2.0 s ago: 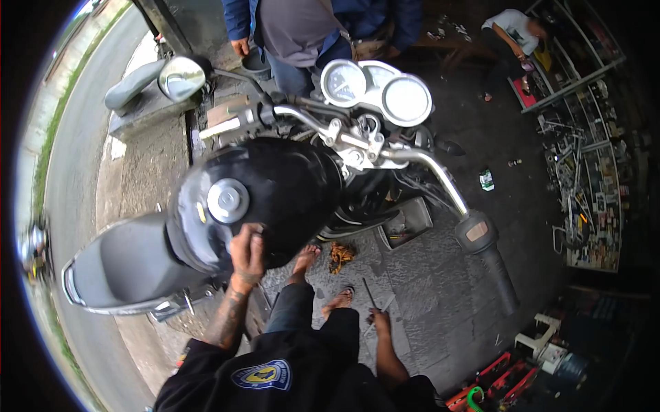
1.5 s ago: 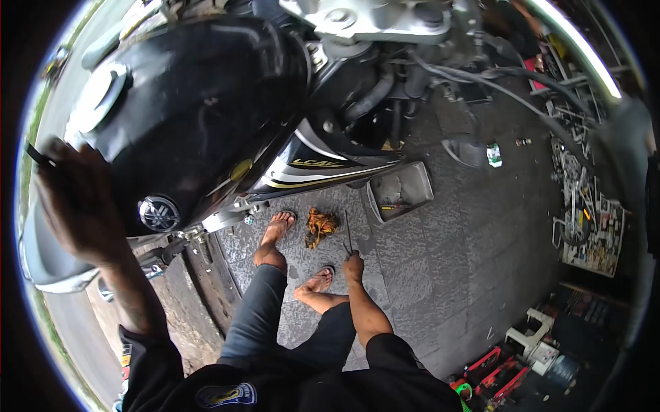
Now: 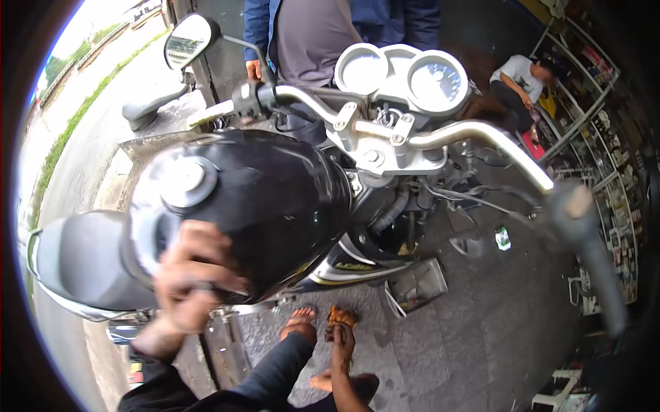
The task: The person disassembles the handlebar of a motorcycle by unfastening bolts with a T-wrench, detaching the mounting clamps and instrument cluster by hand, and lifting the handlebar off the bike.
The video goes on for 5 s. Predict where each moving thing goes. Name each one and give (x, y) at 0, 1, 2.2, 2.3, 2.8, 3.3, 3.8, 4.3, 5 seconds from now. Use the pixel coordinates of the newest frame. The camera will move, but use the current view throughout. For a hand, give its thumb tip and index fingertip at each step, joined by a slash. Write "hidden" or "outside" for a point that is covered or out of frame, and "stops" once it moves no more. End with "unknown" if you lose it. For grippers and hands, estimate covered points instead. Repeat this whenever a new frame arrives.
small hex key: (204, 285) (345, 109) (395, 155) (397, 156) (399, 149) (393, 152) (341, 148) (335, 153) hidden
left hand: (223, 293)/(234, 285) (292, 111)/(298, 106) (365, 154)/(369, 151) (368, 154)/(372, 151) (387, 163)/(386, 147) (379, 150)/(378, 139) (336, 143)/(342, 127) (332, 138)/(333, 140) (335, 143)/(334, 145)
right hand: (340, 327)/(336, 323) (345, 106)/(353, 113) (396, 161)/(409, 161) (399, 160)/(409, 160) (422, 153)/(413, 151) (400, 165)/(410, 161) (339, 156)/(348, 164) (330, 153)/(330, 165) (326, 168)/(331, 162)

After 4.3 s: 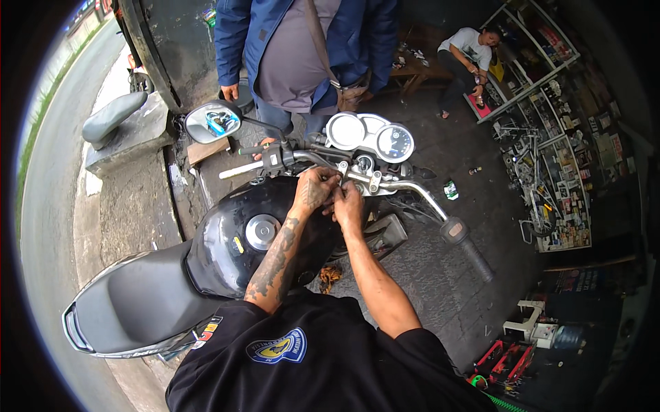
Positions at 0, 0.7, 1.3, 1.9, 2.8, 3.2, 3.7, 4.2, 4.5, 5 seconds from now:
small hex key: (339, 183) hidden hidden hidden (345, 169) (333, 177) (333, 175) (335, 166) (328, 175) (333, 180)
right hand: (336, 184)/(337, 191) (328, 186)/(330, 179) (329, 180)/(321, 179) (356, 182)/(358, 179) (348, 170)/(349, 169) (342, 174)/(338, 169) (331, 181)/(340, 170) (332, 167)/(331, 165) (331, 180)/(323, 177) (324, 186)/(337, 174)

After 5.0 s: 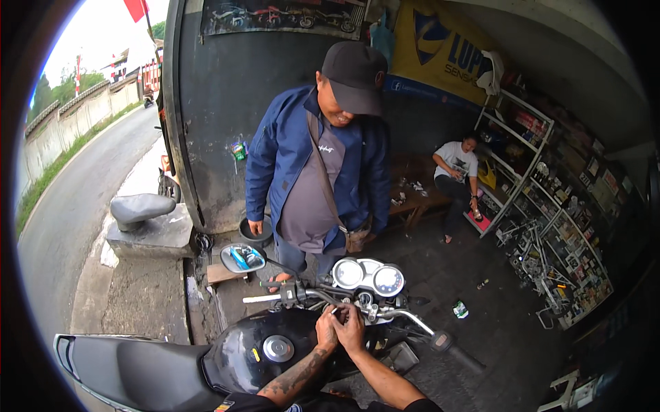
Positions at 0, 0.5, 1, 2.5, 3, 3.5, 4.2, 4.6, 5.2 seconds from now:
small hex key: (339, 311) (338, 303) (340, 306) (338, 302) (357, 310) (378, 319) (372, 309) (362, 307) (370, 311)
right hand: (332, 316)/(342, 307) (341, 298)/(339, 303) (341, 312)/(334, 309) (338, 302)/(338, 299) (328, 310)/(325, 305) (386, 317)/(385, 308) (378, 307)/(376, 300) (369, 314)/(364, 306) (365, 314)/(373, 301)

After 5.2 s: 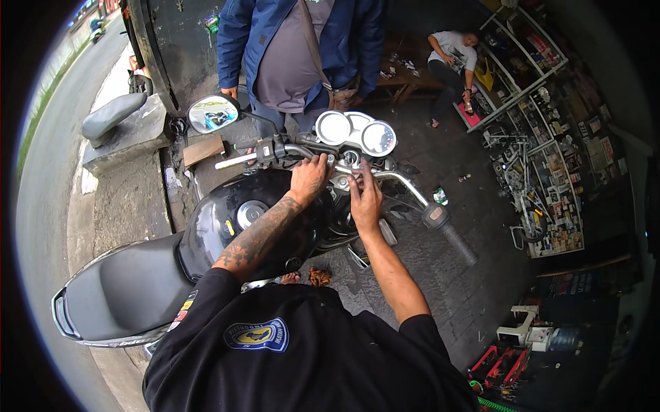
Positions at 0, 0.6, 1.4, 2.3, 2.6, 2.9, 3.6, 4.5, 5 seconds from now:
left hand: (333, 169)/(323, 163) (335, 168)/(323, 170) (330, 179)/(322, 160) (359, 186)/(359, 178) (356, 188)/(356, 182) (358, 185)/(356, 178) (351, 187)/(352, 180) (350, 185)/(354, 179) (352, 180)/(349, 178)
right hand: (350, 177)/(359, 163) (369, 168)/(355, 171) (351, 172)/(357, 170) (361, 177)/(361, 172) (364, 166)/(357, 175) (356, 174)/(358, 167) (357, 196)/(350, 193) (350, 178)/(363, 163) (358, 181)/(356, 167)

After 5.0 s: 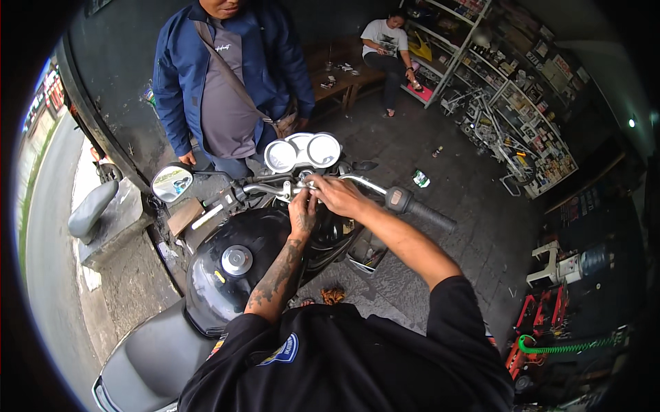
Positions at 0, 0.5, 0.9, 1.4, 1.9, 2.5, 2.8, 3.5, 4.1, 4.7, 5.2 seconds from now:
left hand: (315, 195)/(312, 194) (314, 199)/(313, 195) (319, 197)/(314, 192) (317, 197)/(312, 193) (313, 194)/(308, 186) (325, 194)/(318, 186) (325, 194)/(320, 183) (320, 200)/(317, 191) (322, 196)/(314, 194) (327, 195)/(320, 191) (327, 193)/(321, 189)
right hand: (318, 194)/(311, 182) (309, 170)/(311, 187) (319, 191)/(314, 184) (317, 196)/(309, 193) (314, 184)/(312, 181) (314, 190)/(308, 186) (310, 190)/(314, 183) (306, 186)/(307, 186) (318, 189)/(317, 186) (315, 189)/(315, 179) (321, 191)/(312, 184)

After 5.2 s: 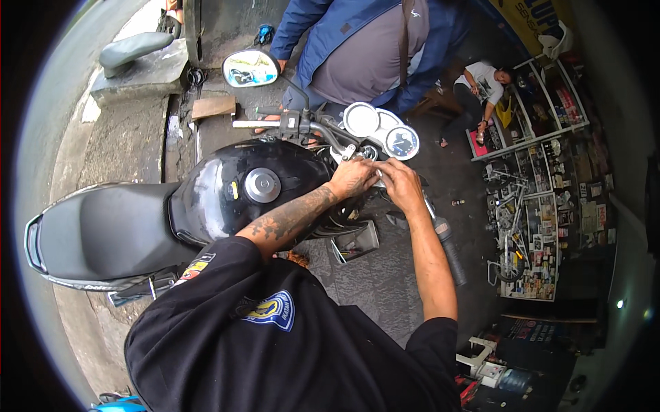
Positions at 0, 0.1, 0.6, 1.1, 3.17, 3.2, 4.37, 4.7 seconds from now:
left hand: (374, 178)/(371, 171) (374, 177)/(371, 172) (371, 180)/(371, 168) (373, 183)/(372, 172) (360, 158)/(344, 151) (355, 158)/(340, 149) stops
right hand: (379, 175)/(376, 163) (374, 175)/(376, 160) (373, 170)/(377, 166) (377, 172)/(381, 169) (388, 167)/(392, 159) (384, 168)/(389, 161) (365, 176)/(376, 162) (391, 154)/(396, 152)

